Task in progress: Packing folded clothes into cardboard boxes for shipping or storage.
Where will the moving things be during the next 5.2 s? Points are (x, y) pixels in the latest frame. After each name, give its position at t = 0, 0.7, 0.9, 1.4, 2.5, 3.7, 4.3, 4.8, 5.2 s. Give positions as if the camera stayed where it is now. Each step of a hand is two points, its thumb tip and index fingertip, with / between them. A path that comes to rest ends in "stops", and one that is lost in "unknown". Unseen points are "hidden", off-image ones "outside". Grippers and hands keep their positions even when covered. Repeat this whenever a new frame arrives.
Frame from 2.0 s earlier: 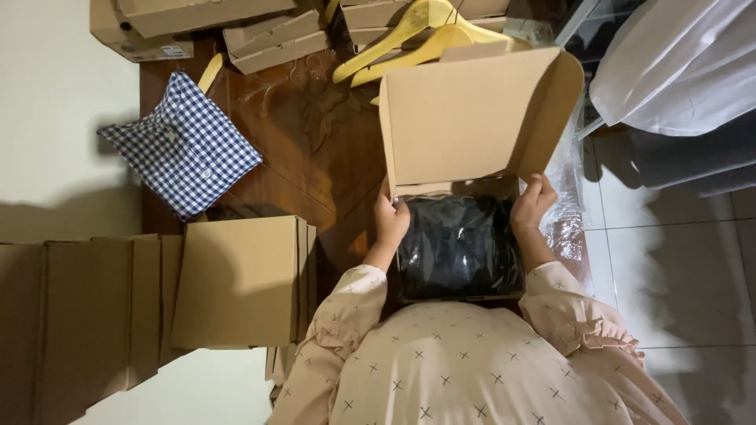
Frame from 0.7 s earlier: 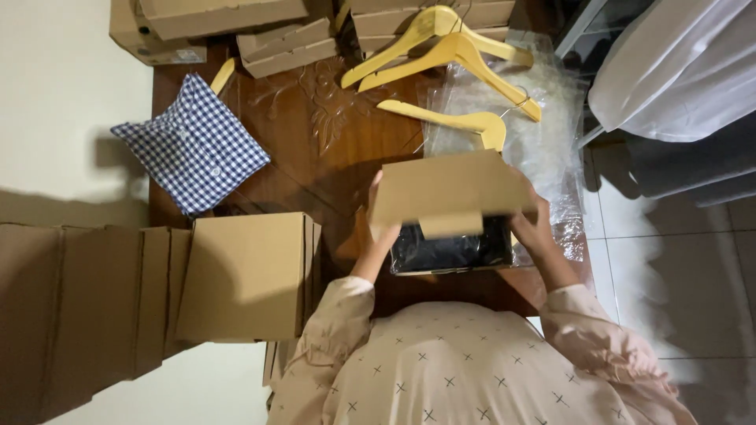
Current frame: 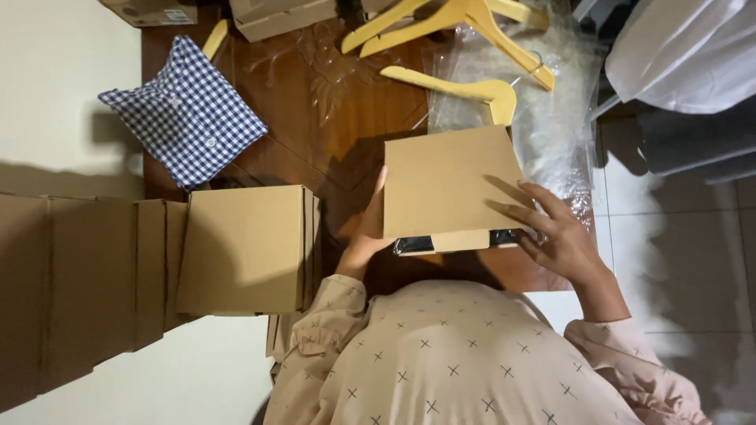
brown cardboard mailer box: (452, 189) (448, 189) (450, 185) (448, 187) (446, 186) (446, 192) (330, 195) (244, 250) (230, 265)
left hand: (411, 206)/(390, 165) (415, 246)/(397, 197) (422, 254)/(399, 203) (425, 250)/(404, 210) (410, 239)/(383, 202) (413, 204)/(383, 172) (273, 249)/(210, 210) (228, 335)/(212, 311) (217, 353)/(202, 335)
right hand: (520, 236)/(508, 205) (480, 257)/(482, 208) (475, 251)/(474, 216) (474, 247)/(473, 217) (499, 217)/(512, 193) (492, 217)/(498, 200) (408, 225)/(408, 198) (312, 258)/(309, 234) (299, 277)/(295, 242)

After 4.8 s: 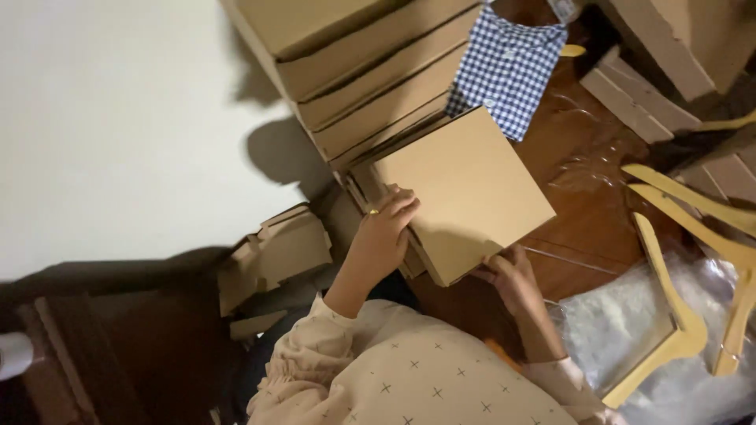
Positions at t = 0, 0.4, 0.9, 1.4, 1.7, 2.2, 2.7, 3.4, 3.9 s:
brown cardboard mailer box: (463, 195) (444, 191) (451, 183) stops
clear plastic bag: hidden hidden hidden hidden hidden (654, 355) (652, 356) (682, 361) (754, 389)
yellow wooden hanger: (688, 334) (688, 334) (688, 334) (688, 334) (688, 334) (688, 334) (688, 334) (724, 324) outside
left hand: (404, 228)/(418, 203) (374, 225)/(395, 207) (344, 210)/(369, 195) (497, 305)/(511, 322) (527, 356)/(549, 373) (550, 353)/(572, 352) (559, 330)/(569, 299) (592, 335)/(584, 325) (691, 329)/(703, 335)
right hand: (488, 255)/(491, 236) (470, 254)/(481, 229) (478, 258)/(473, 252) (502, 304)/(505, 289) (527, 347)/(534, 327) (600, 372)/(625, 369) (594, 359)/(602, 361) (628, 377)/(660, 370) (673, 390)/(695, 378)

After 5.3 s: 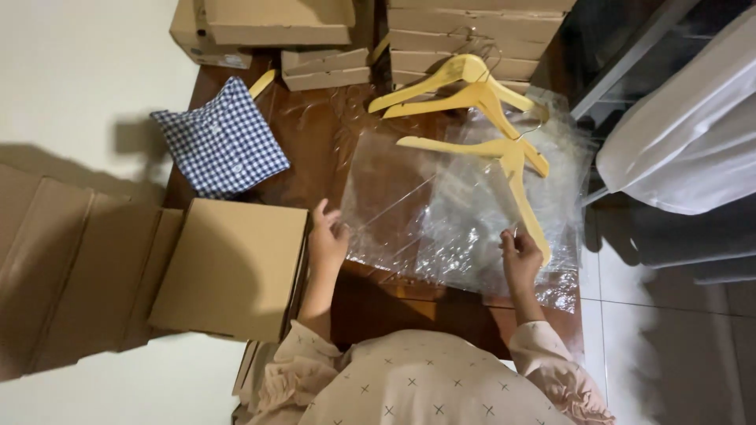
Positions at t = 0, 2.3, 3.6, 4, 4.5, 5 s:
folded blue checked shirt: (222, 141) (429, 151) (616, 268) (627, 256) (627, 265) (628, 266)
clear plastic bag: (428, 213) (405, 262) (450, 211) stops
right hand: (505, 233)/(507, 233) (458, 194)/(456, 178) (608, 312)/(603, 300) (619, 304)/(610, 292) stops

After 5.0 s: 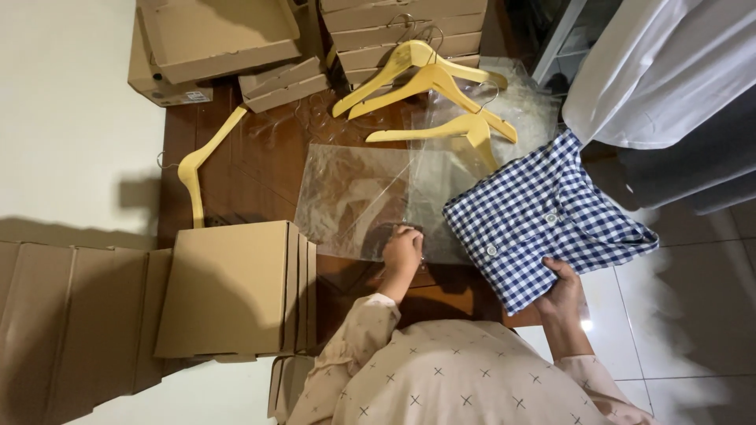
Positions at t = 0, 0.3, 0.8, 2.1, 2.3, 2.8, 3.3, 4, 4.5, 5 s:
folded blue checked shirt: (545, 220) (534, 217) (496, 199) (450, 208) (446, 206) (444, 203) (444, 205) (444, 204) (443, 205) (433, 207)
clear plastic bag: (376, 203) (374, 206) (365, 211) (342, 212) (336, 213) (333, 213) (332, 218) (332, 220) (332, 217) (321, 218)
left hand: (421, 236)/(418, 233) (412, 231)/(410, 229) (412, 249)/(407, 246) (383, 245)/(379, 245) (379, 254)/(381, 245) (383, 262)/(379, 232) (405, 269)/(382, 232) (390, 248)/(383, 224) (400, 262)/(387, 229) (401, 262)/(389, 226)
right hand: (548, 261)/(540, 247) (540, 258)/(533, 243) (501, 234)/(502, 226) (424, 248)/(420, 249) (420, 247)/(416, 249) (419, 245)/(415, 247) (420, 245)/(418, 258) (421, 245)/(413, 260) (420, 243)/(418, 248) (416, 251)/(417, 261)

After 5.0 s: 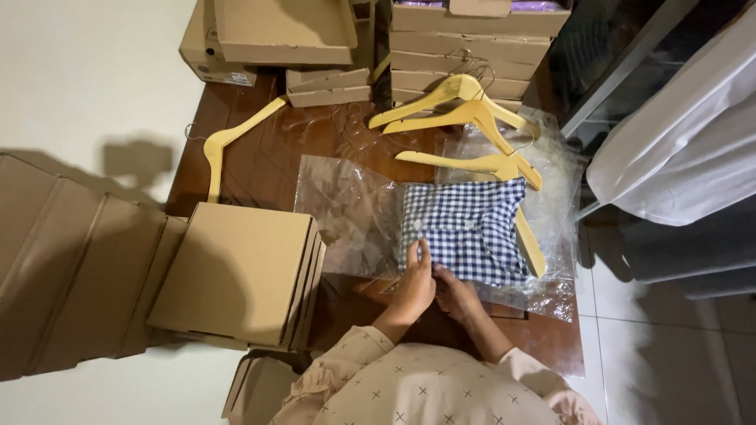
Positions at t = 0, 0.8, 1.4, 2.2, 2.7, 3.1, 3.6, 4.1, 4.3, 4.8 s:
folded blue checked shirt: (463, 230) (437, 238) (440, 243) (461, 237) (462, 241) (465, 230) (467, 231) (457, 214) (445, 217) (409, 236)
clear plastic bag: (360, 218) (353, 233) (362, 228) (385, 210) (388, 226) (395, 208) (417, 210) (425, 212) (435, 219) (422, 244)
left hand: (425, 276)/(420, 239) (418, 268)/(416, 231) (418, 263)/(423, 220) (436, 278)/(446, 229) (441, 262)/(454, 211) (444, 268)/(465, 223) (449, 287)/(477, 245) (465, 294)/(502, 254) (474, 317)/(516, 275) (499, 325)/(542, 305)
right hand: (439, 269)/(438, 280) (472, 274)/(487, 270) (457, 267)/(471, 233) (482, 253)/(488, 236) (477, 267)/(494, 232) (478, 260)/(494, 236) (481, 253)/(489, 238) (469, 247)/(477, 236) (456, 239)/(459, 243) (430, 251)/(455, 226)

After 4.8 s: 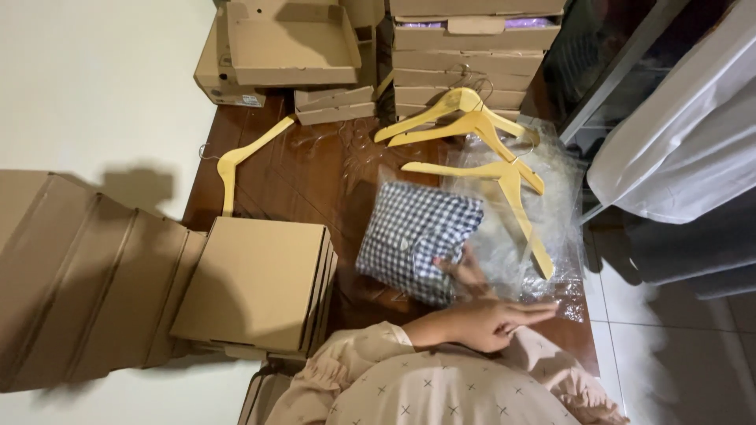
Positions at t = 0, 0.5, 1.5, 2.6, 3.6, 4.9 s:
folded blue checked shirt: (418, 240) (435, 257) (476, 275) (480, 262) (479, 264) (484, 275)
clear plastic bag: (431, 244) (447, 258) (482, 259) (482, 250) (484, 251) (489, 258)
left hand: (505, 327)/(548, 307) (500, 226)/(496, 223) (422, 199)/(436, 204) (412, 205)/(417, 205) (409, 211)/(409, 209) (415, 216)/(419, 215)
right hand: (438, 255)/(464, 231) (465, 285)/(473, 243) (604, 295)/(572, 265) (564, 250)/(566, 239) (569, 254)/(576, 228) (574, 272)/(563, 262)

